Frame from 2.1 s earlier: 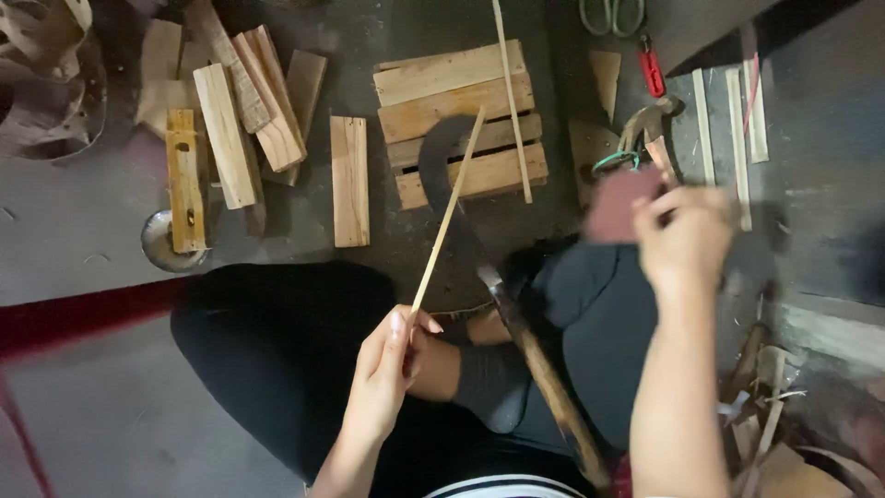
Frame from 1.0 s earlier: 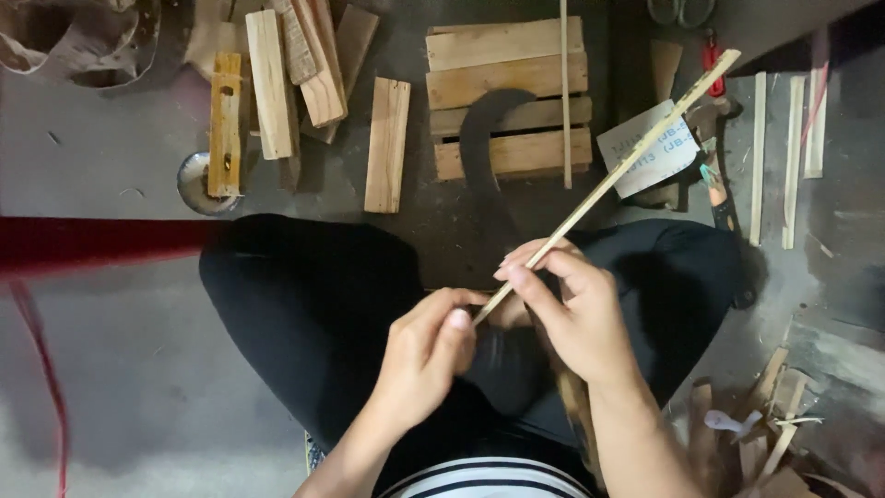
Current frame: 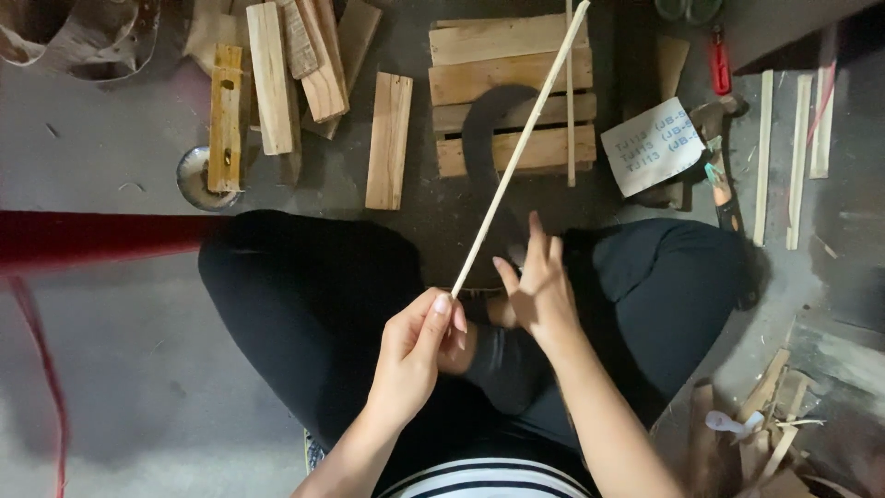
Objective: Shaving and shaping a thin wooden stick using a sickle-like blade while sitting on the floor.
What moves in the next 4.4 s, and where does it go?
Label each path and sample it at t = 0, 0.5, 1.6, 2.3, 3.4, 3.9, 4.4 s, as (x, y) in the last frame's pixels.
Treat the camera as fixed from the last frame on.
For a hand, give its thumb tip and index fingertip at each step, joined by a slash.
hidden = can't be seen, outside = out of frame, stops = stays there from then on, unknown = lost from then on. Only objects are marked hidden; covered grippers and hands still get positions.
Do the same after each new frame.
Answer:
thin pale wooden stick: (514, 160) (442, 162) (579, 186) (572, 187) (568, 200) (628, 264) (605, 188)
curved sickle with wooden handle: (523, 255) (527, 246) (537, 357) (532, 361) (534, 352) (728, 260) (567, 340)
left hand: (446, 299)/(463, 334) (391, 294)/(414, 331) (486, 326)/(485, 349) (481, 338)/(487, 360) (468, 353)/(463, 393) (495, 351)/(486, 391) (484, 322)/(484, 353)
right hand: (497, 260)/(533, 211) (516, 251)/(530, 230) (525, 382)/(546, 342) (520, 387)/(548, 343) (519, 380)/(566, 346) (714, 275)/(688, 292) (550, 365)/(570, 333)

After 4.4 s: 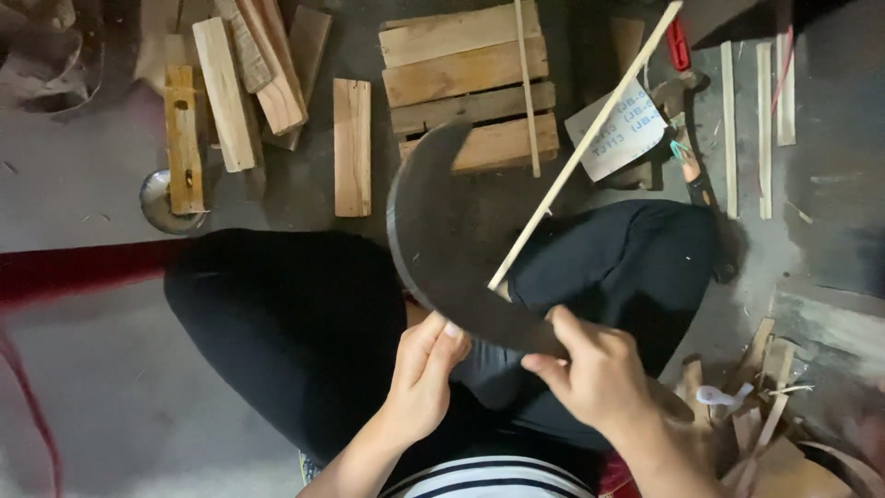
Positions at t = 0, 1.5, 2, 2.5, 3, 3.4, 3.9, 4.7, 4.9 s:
thin pale wooden stick: (564, 177) (543, 175) (533, 205) (544, 214) (557, 183) (534, 196) (536, 192) (523, 186) (528, 186)
curved sickle with wooden handle: (534, 335) (494, 349) (498, 348) (610, 249) (496, 356) (499, 351) (586, 296) (553, 271) (638, 253)
left hand: (456, 324)/(460, 355) (452, 323)/(451, 359) (447, 330)/(449, 363) (438, 324)/(433, 367) (446, 326)/(448, 361) (441, 333)/(461, 353) (442, 325)/(443, 365) (439, 339)/(439, 375) (441, 335)/(438, 372)
right hand: (530, 359)/(550, 325) (494, 380)/(518, 334) (493, 375)/(523, 331) (616, 287)/(617, 256) (498, 384)/(517, 336) (499, 379)/(524, 333) (596, 335)/(602, 294) (555, 291)/(585, 283) (640, 291)/(629, 288)

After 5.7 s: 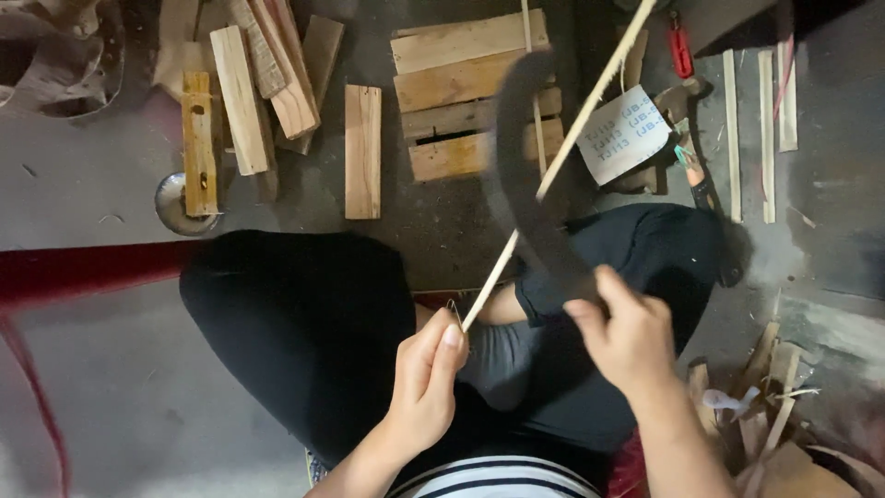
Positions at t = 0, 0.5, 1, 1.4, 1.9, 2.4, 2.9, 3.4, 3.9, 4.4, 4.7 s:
thin pale wooden stick: (550, 174) (561, 176) (558, 184) (563, 193) (545, 202) (554, 181) (537, 190) (535, 192) (532, 201) (526, 201) (548, 198)
curved sickle with wooden handle: (570, 274) (512, 348) (624, 246) (502, 353) (608, 260) (499, 348) (661, 258) (578, 265) (492, 350) (589, 261) (507, 347)
left hand: (456, 330)/(456, 366) (466, 332)/(473, 363) (446, 331)/(443, 370) (462, 335)/(453, 365) (443, 323)/(439, 362) (458, 334)/(470, 356) (445, 329)/(445, 363) (438, 341)/(435, 374) (441, 334)/(437, 372) (428, 335)/(430, 373) (441, 328)/(419, 372)
right hand: (574, 306)/(598, 271) (510, 379)/(544, 345) (623, 278)/(636, 248) (504, 383)/(535, 343) (601, 280)/(624, 260) (500, 379)/(531, 339) (659, 291)/(647, 292) (578, 284)/(606, 285) (494, 379)/(520, 337) (592, 287)/(610, 258) (509, 379)/(536, 340)

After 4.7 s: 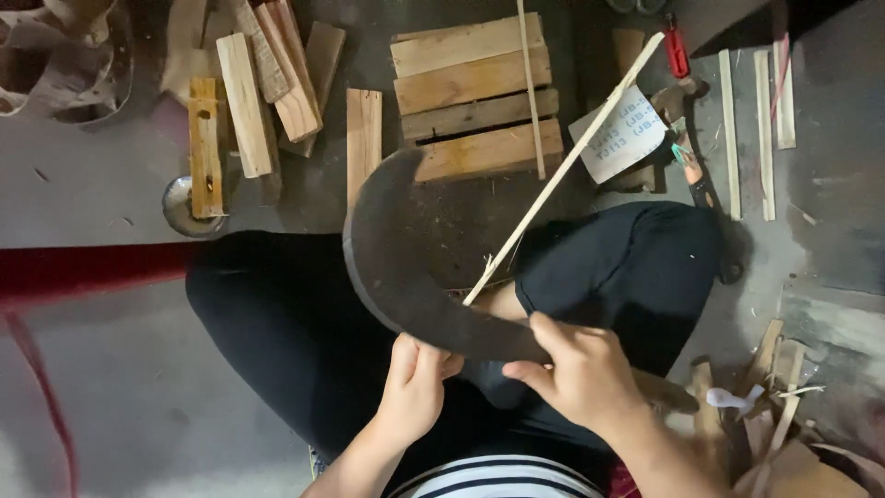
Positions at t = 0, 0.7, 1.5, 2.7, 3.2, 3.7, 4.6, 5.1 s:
thin pale wooden stick: (545, 192) (511, 195) (510, 201) (446, 119) (595, 117) (630, 144) (629, 172) (485, 152)
curved sickle with wooden handle: (506, 340) (543, 293) (600, 236) (524, 224) stops
left hand: (441, 321)/(420, 365) (423, 306)/(419, 346) (419, 322)/(410, 359) (373, 284)/(374, 326) (486, 270)/(479, 308) (489, 273)/(477, 315) (487, 289)/(480, 333) (405, 271)/(404, 310)
right hand: (509, 371)/(535, 335) (551, 323)/(567, 291) (597, 258)/(608, 241) (506, 210)/(533, 231) (542, 210)/(531, 237) (697, 209)/(678, 199) (563, 244)/(543, 241) (842, 205)/(878, 189)

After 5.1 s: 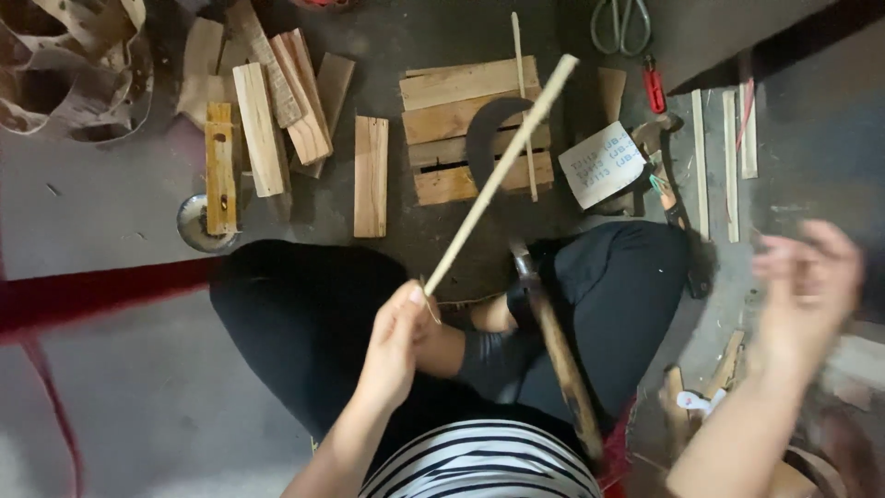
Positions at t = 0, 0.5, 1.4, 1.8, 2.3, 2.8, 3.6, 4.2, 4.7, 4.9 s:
thin pale wooden stick: (489, 190) (438, 180) (478, 148) (485, 178) (503, 196) (564, 227) (546, 188) (543, 207) (511, 231) (451, 236)
left hand: (419, 292)/(416, 326) (385, 293)/(388, 332) (433, 283)/(447, 308) (451, 284)/(466, 312) (454, 289)/(471, 317) (463, 300)/(481, 348) (471, 318)/(475, 350) (471, 327)/(468, 354) (497, 268)/(502, 250) (455, 256)/(467, 259)
right hand: (786, 242)/(813, 231) (467, 189)/(470, 186) (449, 303)/(452, 298) (572, 271)/(569, 275) (642, 244)/(634, 249) (483, 297)/(468, 283) (545, 264)/(528, 285) (508, 269)/(502, 283) (492, 302)/(490, 303) (490, 290)/(488, 285)

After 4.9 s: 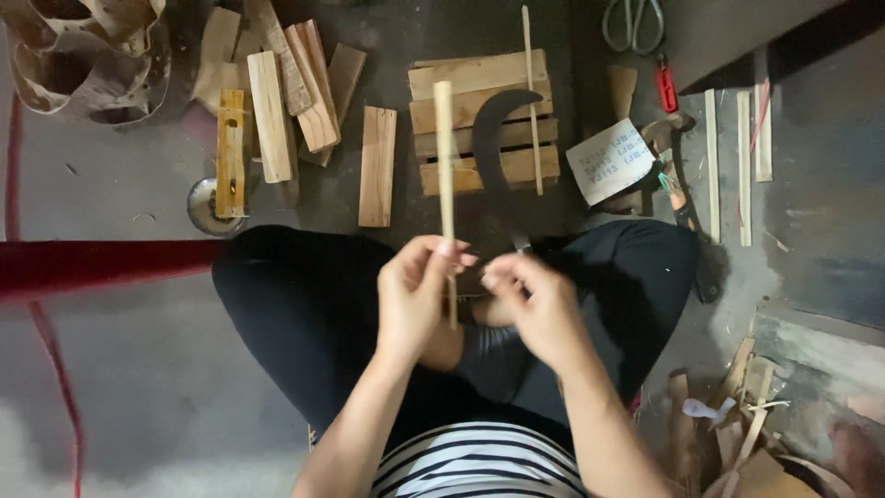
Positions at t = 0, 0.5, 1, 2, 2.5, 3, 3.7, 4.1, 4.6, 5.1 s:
thin pale wooden stick: (448, 224) (419, 233) (436, 249) (470, 263) (487, 276) (480, 278) (470, 272) (460, 280) (479, 280) (473, 271)
curved sickle with wooden handle: (520, 241) (520, 241) (522, 243) (515, 301) (817, 326) (513, 319) (559, 294) (502, 308) (791, 265) (508, 301)
left hand: (451, 244)/(463, 248) (422, 263)/(430, 267) (441, 271)/(436, 278) (446, 295)/(458, 303) (464, 297)/(482, 274) (454, 311)/(468, 275) (439, 300)/(460, 270) (411, 323)/(431, 322) (454, 296)/(470, 281) (428, 302)/(448, 307)
right hand: (487, 280)/(484, 275) (492, 244)/(526, 213) (499, 242)/(519, 224) (501, 323)/(539, 293) (853, 284)/(803, 302) (502, 343)/(532, 313) (560, 324)/(578, 301) (498, 333)/(524, 298) (806, 237)/(747, 266) (501, 328)/(534, 294)

